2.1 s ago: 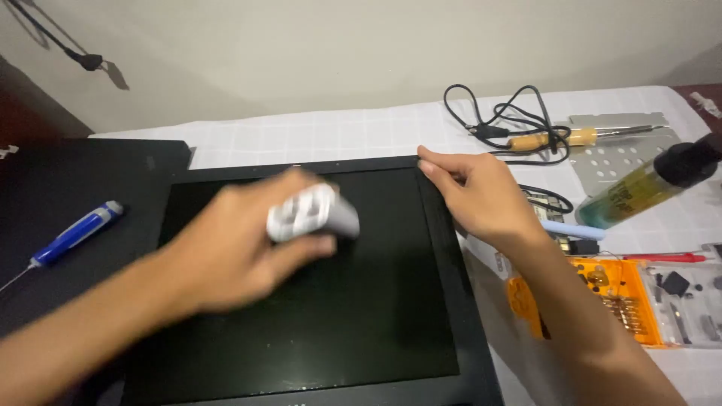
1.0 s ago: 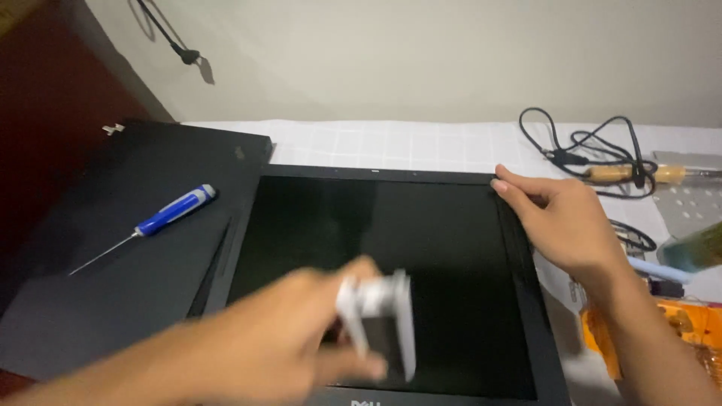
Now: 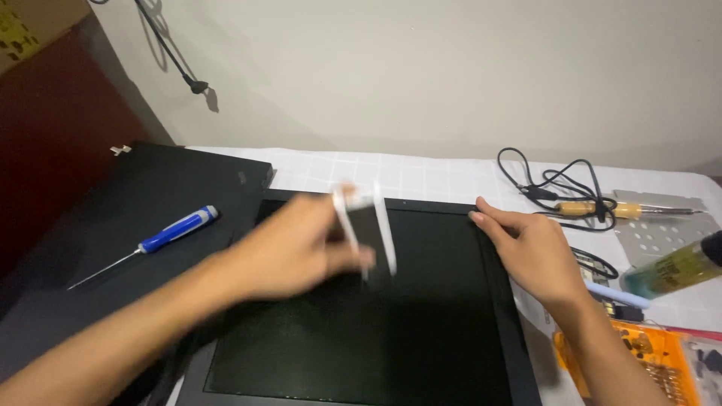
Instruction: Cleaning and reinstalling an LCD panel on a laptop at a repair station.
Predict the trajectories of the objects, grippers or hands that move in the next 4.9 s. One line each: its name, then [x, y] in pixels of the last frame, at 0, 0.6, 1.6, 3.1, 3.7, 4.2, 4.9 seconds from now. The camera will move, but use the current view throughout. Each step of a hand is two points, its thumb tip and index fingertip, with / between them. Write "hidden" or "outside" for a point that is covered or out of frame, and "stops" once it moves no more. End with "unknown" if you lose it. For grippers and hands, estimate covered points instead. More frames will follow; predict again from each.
white screen cleaning brush: [365, 229] [330, 357] [325, 229] [248, 370] [275, 213] [231, 280] [190, 351]
Dell LCD panel with black bezel: [361, 302] [364, 303] [365, 304] [377, 304] [370, 301] [371, 301] [374, 295]
left hand: [370, 259]/[374, 237] [333, 400]/[336, 366] [332, 256]/[333, 239] [256, 380]/[270, 367] [285, 238]/[294, 222] [241, 319]/[241, 298] [205, 380]/[208, 354]

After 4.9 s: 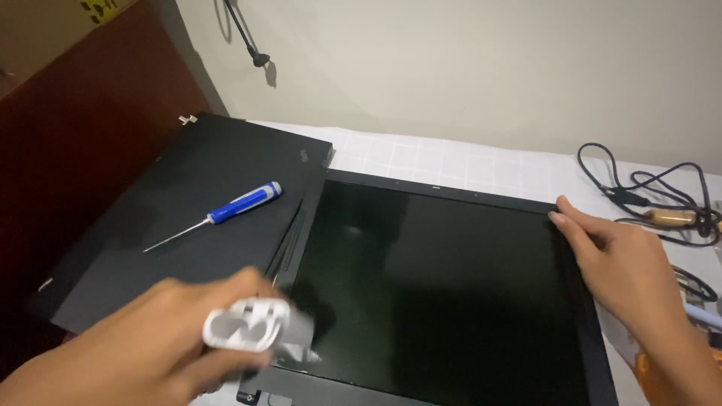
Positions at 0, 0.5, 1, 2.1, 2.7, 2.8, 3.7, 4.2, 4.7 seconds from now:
white screen cleaning brush: [259, 329] [315, 147] [328, 129] [610, 242] [585, 391] [520, 369] [464, 399] [380, 380] [266, 245]
left hand: [274, 360]/[276, 335] [322, 172]/[317, 143] [338, 159]/[316, 128] [593, 267]/[597, 229] outside/[577, 376] outside/[499, 375] outside/[452, 400] outside/[393, 353] [288, 285]/[258, 251]
right hand: [562, 220]/[560, 205] [558, 226]/[554, 205] [560, 290]/[575, 194] [682, 209]/[569, 196] [556, 266]/[566, 199] [555, 268]/[565, 200] [556, 275]/[570, 207] [561, 274]/[573, 209] [560, 267]/[571, 202]

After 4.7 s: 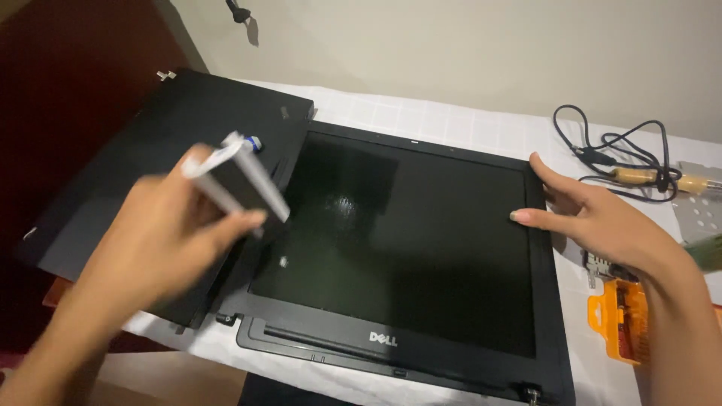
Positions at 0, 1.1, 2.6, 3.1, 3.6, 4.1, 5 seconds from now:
white screen cleaning brush: [238, 186] [460, 175] [503, 175] [512, 178] [511, 179] [508, 207] [505, 328]
Dell LCD panel with black bezel: [399, 246] [392, 243] [388, 246] [383, 246] [382, 245] [383, 243] [379, 238]
left hand: [260, 224]/[230, 193] [450, 207]/[457, 147] [503, 184]/[513, 157] [513, 187]/[514, 162] [511, 186]/[509, 165] [508, 217]/[507, 193] [502, 355]/[519, 305]
right hand: [516, 211]/[534, 154] [533, 253]/[543, 156] [549, 173]/[523, 159] [535, 150]/[512, 157] [536, 150]/[510, 162] stops

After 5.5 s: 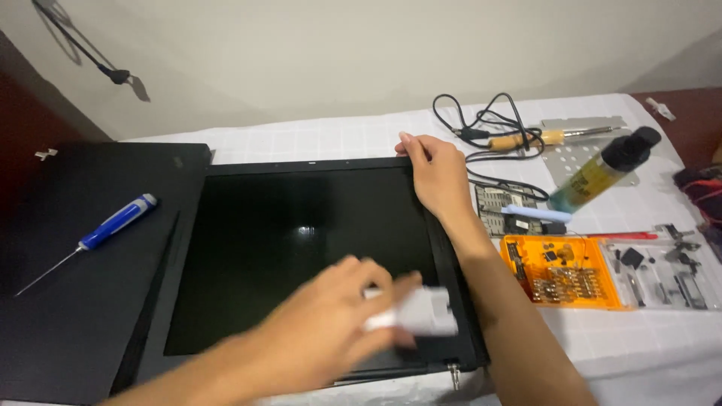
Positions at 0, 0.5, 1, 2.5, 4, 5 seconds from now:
white screen cleaning brush: [412, 310] [324, 165] [327, 177] [315, 179] [264, 346] [422, 328]
Dell LCD panel with black bezel: [307, 259] [312, 260] [317, 260] [318, 256] [318, 276] [310, 280]
left hand: [403, 339]/[420, 281] [329, 180]/[327, 149] [325, 194]/[328, 162] [317, 195]/[325, 163] [265, 374]/[289, 309] [437, 361]/[438, 300]
right hand: [406, 135]/[397, 155] [368, 153]/[369, 151] [369, 156]/[367, 152] [366, 159]/[369, 153] [371, 169]/[374, 172] [362, 176]/[367, 174]

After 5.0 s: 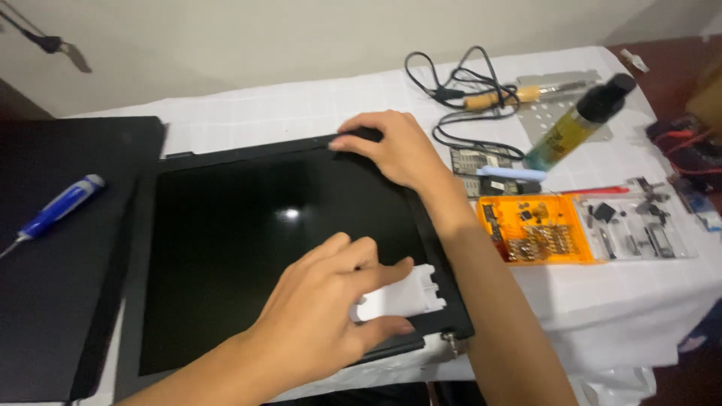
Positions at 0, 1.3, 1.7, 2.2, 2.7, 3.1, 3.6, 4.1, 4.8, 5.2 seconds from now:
white screen cleaning brush: [397, 294] [224, 255] [210, 174] [213, 173] [210, 174] [212, 223] [211, 335] [211, 337] [316, 315] [391, 295]
Dell LCD panel with black bezel: [282, 255] [299, 247] [300, 250] [301, 247] [301, 247] [301, 247] [301, 246] [291, 250] [285, 254] [279, 254]
left hand: [412, 326]/[413, 265] [228, 285]/[244, 223] [214, 190]/[211, 151] [216, 194]/[220, 152] [212, 190]/[219, 155] [211, 247]/[219, 203] [215, 366]/[231, 295] [218, 369]/[230, 299] [323, 344]/[332, 281] [398, 326]/[403, 266]
right hand: [330, 143]/[337, 141] [336, 134]/[330, 135] [332, 129]/[329, 127] [327, 134]/[329, 128] [288, 144]/[286, 137] [290, 143]/[289, 137] [296, 146]/[292, 143] [300, 150]/[307, 143] [305, 145]/[314, 144] [332, 96]/[345, 136]

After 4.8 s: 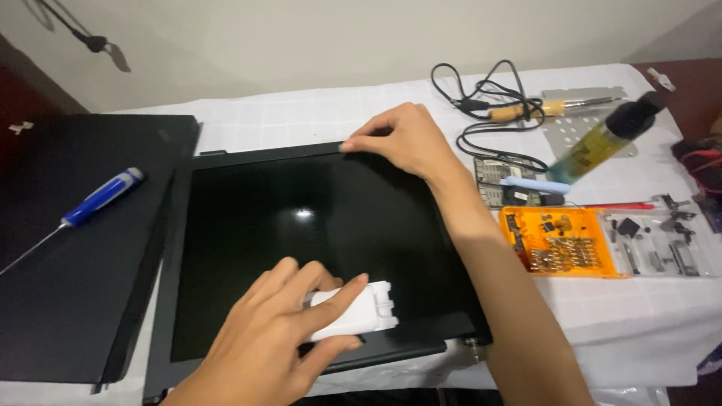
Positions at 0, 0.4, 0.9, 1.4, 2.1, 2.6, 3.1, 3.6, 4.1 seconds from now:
white screen cleaning brush: [350, 310] [422, 296] [425, 288] [398, 193] [386, 151] [337, 160] [250, 168] [252, 261] [247, 323]
Dell LCD panel with black bezel: [316, 251] [310, 251] [310, 251] [311, 255] [314, 252] [319, 250] [323, 245] [333, 245] [327, 247]
left hand: [356, 340]/[367, 278] [428, 326]/[435, 268] [430, 318]/[435, 256] [402, 214]/[405, 167] [389, 169]/[386, 134] [334, 179]/[334, 142] [250, 187]/[252, 147] [252, 287]/[262, 230] [255, 353]/[267, 288]
right hand: [340, 147]/[348, 147] [369, 101]/[378, 139] [382, 93]/[371, 132] [450, 64]/[379, 91] [431, 69]/[386, 81] [418, 68]/[373, 95] [335, 150]/[347, 134] [343, 150]/[351, 140] [344, 146]/[352, 139]

